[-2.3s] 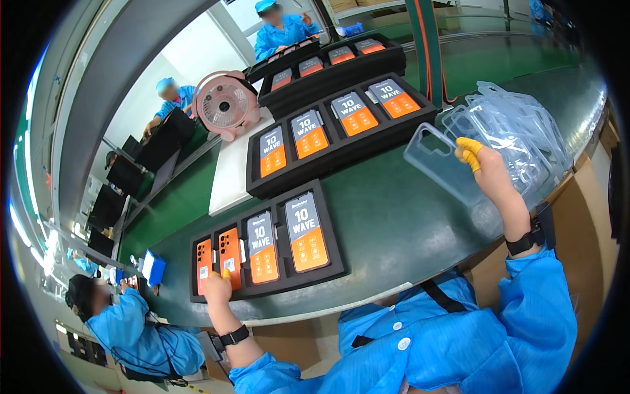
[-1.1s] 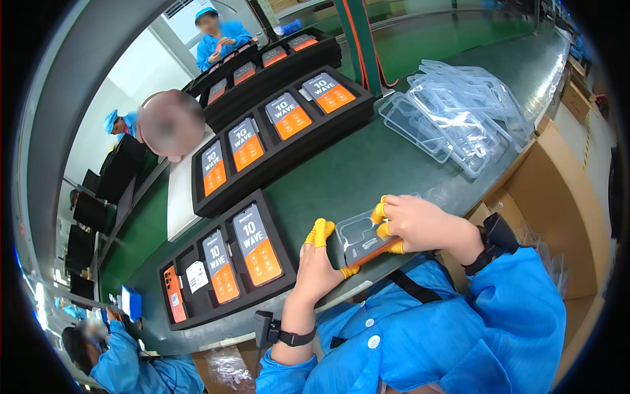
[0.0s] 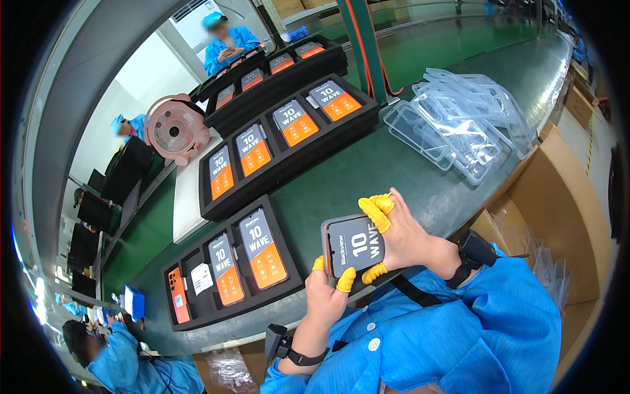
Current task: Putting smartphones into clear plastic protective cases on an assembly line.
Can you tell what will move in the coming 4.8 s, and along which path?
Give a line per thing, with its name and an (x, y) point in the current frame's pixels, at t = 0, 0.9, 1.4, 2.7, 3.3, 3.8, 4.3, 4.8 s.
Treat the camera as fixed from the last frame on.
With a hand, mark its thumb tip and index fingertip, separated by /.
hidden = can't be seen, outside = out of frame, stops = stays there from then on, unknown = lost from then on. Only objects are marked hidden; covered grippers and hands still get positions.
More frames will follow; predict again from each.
orange smartphone: (366, 241) (357, 239) (356, 231) (301, 238) (305, 219) (302, 210) (292, 233) (196, 286)
clear plastic phone case: (364, 241) (356, 239) (354, 231) (299, 238) (305, 218) (303, 210) (292, 233) (193, 287)
white paper label: (202, 279) (202, 279) (202, 279) (202, 279) (202, 279) (197, 267) (187, 270) hidden
left hand: (353, 269)/(338, 255) (336, 257)/(324, 250) (284, 259)/(317, 246) (317, 273)/(310, 267) (312, 266)/(302, 263) (209, 277)/(200, 271) (288, 276)/(284, 265) (178, 302)/(180, 296)
right hand: (367, 270)/(362, 204) (359, 247)/(372, 219) (361, 244)/(371, 220) (298, 259)/(293, 232) (300, 228)/(298, 217) (308, 197)/(299, 207) (303, 221)/(288, 229) (302, 222)/(293, 239)

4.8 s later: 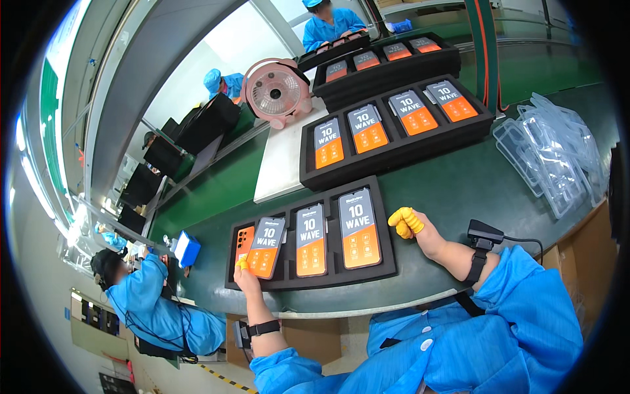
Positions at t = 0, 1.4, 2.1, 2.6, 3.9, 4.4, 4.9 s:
orange smartphone: (243, 246) (307, 195) (453, 222) (446, 229) (458, 238) (459, 234) (475, 208)
clear plastic phone case: hidden (465, 223) (449, 245) (444, 231) (457, 238) (459, 232) (474, 208)
left hand: (241, 259)/(245, 254) (350, 237)/(362, 228) (430, 266)/(431, 216) (420, 259)/(412, 212) (438, 244)/(429, 239) (441, 241)/(430, 229) (446, 245)/(437, 217)
right hand: (406, 211)/(391, 224) (435, 252)/(437, 240) (481, 230)/(488, 218) (454, 255)/(457, 197) (470, 252)/(478, 229) (471, 246)/(483, 227) (480, 227)/(481, 210)

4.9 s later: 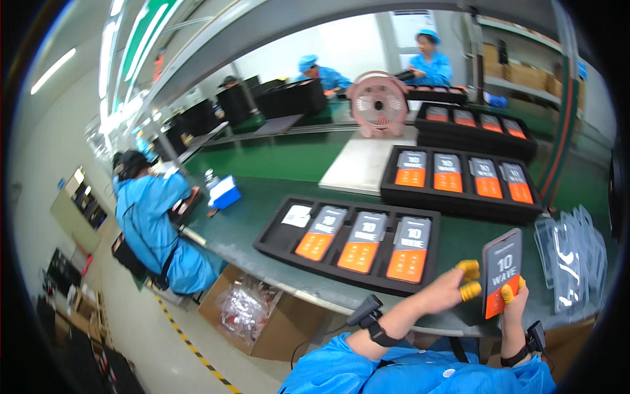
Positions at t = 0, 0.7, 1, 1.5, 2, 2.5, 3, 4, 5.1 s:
orange smartphone: (321, 232) (321, 232) (321, 232) (321, 232) (321, 232) (321, 232) (321, 232) (442, 150) (436, 164)
clear plastic phone case: (321, 232) (321, 232) (321, 232) (321, 232) (321, 232) (321, 232) (321, 232) (442, 150) (436, 164)
orange smartphone: (502, 273) (471, 259) (472, 259) (459, 260) (309, 207) (284, 222) (282, 229) (395, 142) (390, 161)
clear plastic phone case: (501, 273) (470, 259) (472, 259) (459, 260) (309, 207) (284, 222) (282, 229) (395, 142) (390, 161)
black foam phone tray: (346, 239) (346, 239) (346, 239) (346, 239) (346, 239) (346, 239) (353, 242) (459, 153) (456, 171)
left hand: (477, 288)/(476, 265) (464, 305)/(459, 298) (457, 300)/(454, 298) (448, 294)/(446, 288) (292, 228)/(300, 228) (267, 230)/(266, 236) (257, 228)/(270, 235) (363, 144)/(365, 148) (345, 179)/(349, 179)
right hand: (504, 286)/(506, 276) (474, 273)/(477, 276) (481, 276)/(481, 274) (456, 294)/(454, 281) (477, 293)/(483, 283) (457, 294)/(464, 281) (416, 273)/(434, 253) (534, 169)/(538, 160) (530, 197)/(525, 190)

